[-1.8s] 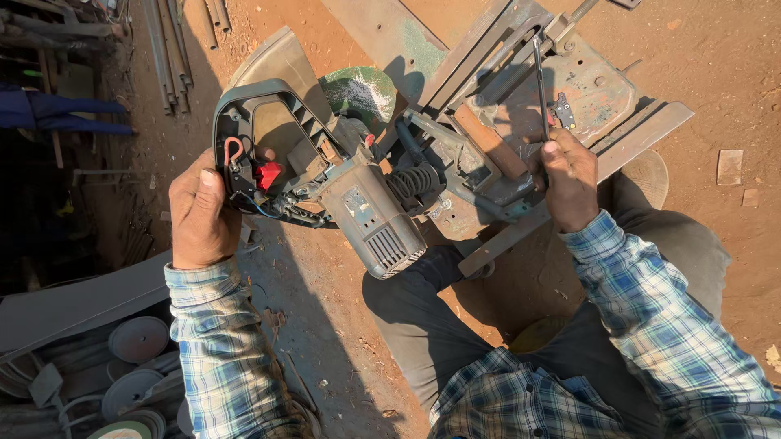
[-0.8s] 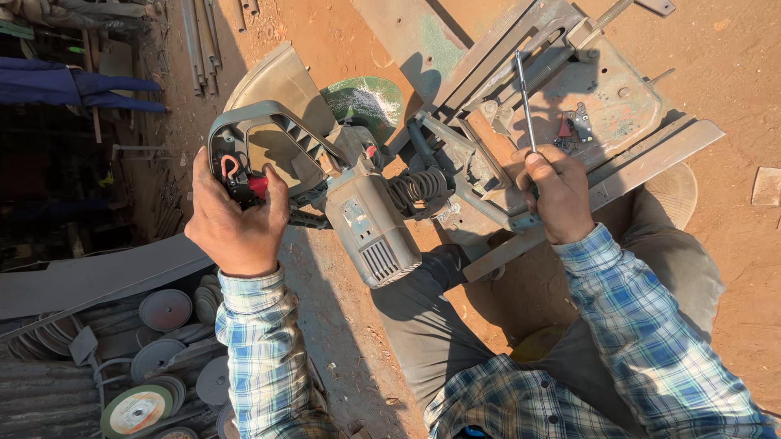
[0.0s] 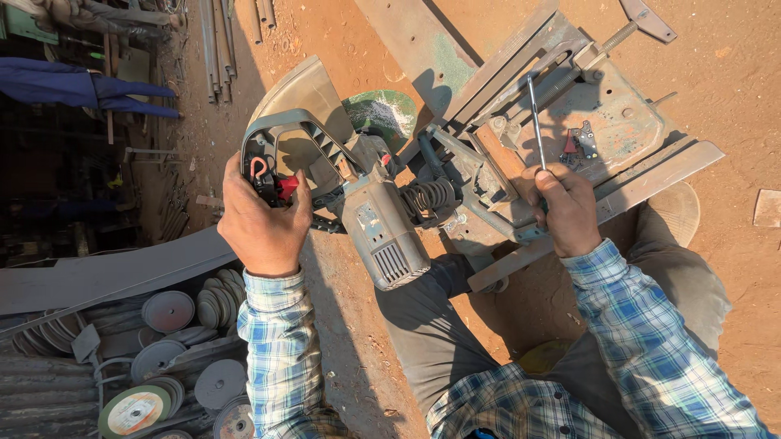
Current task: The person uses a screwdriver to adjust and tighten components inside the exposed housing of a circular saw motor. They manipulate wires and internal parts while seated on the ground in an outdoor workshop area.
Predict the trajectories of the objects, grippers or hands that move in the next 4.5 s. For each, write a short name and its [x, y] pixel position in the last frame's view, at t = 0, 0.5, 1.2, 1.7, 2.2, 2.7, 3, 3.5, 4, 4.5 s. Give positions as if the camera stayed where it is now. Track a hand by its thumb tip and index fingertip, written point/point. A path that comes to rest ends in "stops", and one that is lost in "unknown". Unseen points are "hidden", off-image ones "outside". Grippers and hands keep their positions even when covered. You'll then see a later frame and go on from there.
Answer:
green-handled screwdriver: [541, 150] [576, 147] [505, 294] [347, 321] [265, 296] [267, 290] [246, 293] [255, 292] [263, 293] [259, 296]
chop saw with open handle housing: [364, 198] [347, 201] [285, 238] stops
left hand: [298, 173]/[244, 154] [295, 162]/[231, 130] [390, 328]/[389, 316] [414, 312]/[413, 299] [432, 307]/[433, 293] [405, 297]/[410, 284] [315, 260]/[333, 233] [267, 228]/[275, 199] [275, 220]/[274, 169] [280, 217]/[280, 171]
right hand: [541, 175]/[524, 183] [563, 177]/[558, 170] [518, 343]/[538, 315] [370, 363]/[372, 348] [304, 333]/[278, 322] [309, 333]/[275, 305] [295, 343]/[252, 307] [294, 334]/[268, 309] [319, 345]/[270, 316] [310, 341]/[269, 323]

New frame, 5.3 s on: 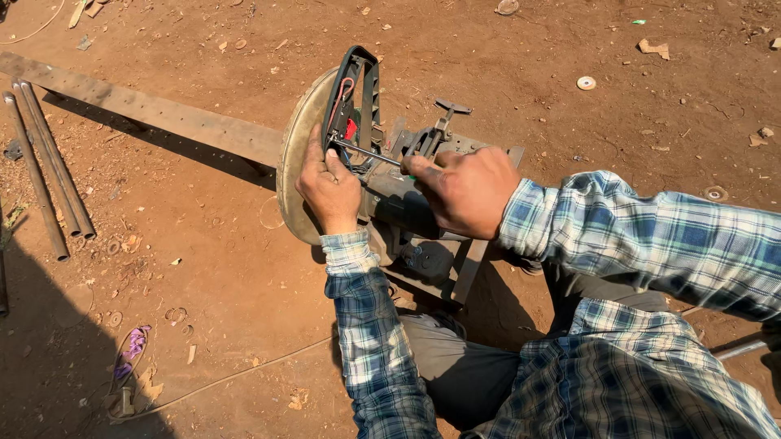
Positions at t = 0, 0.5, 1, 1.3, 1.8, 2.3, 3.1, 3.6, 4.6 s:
chop saw with open handle housing: [370, 180] [367, 182] [368, 184] [368, 184] [369, 184] [369, 184] [382, 175] [386, 165] [386, 165]
left hand: [330, 154]/[314, 123] [331, 149]/[316, 124] [334, 147]/[322, 127] [334, 148]/[322, 129] [333, 149]/[320, 128] [334, 150]/[321, 129] [332, 140]/[320, 119] [330, 133]/[320, 110] [332, 130]/[320, 110]
right hand: [428, 191]/[414, 164] [423, 168]/[416, 136] [429, 191]/[400, 165] [423, 187]/[415, 167] [424, 197]/[421, 159] [415, 185]/[413, 162] [423, 201]/[405, 168] [424, 193]/[410, 151] [429, 175]/[413, 142]

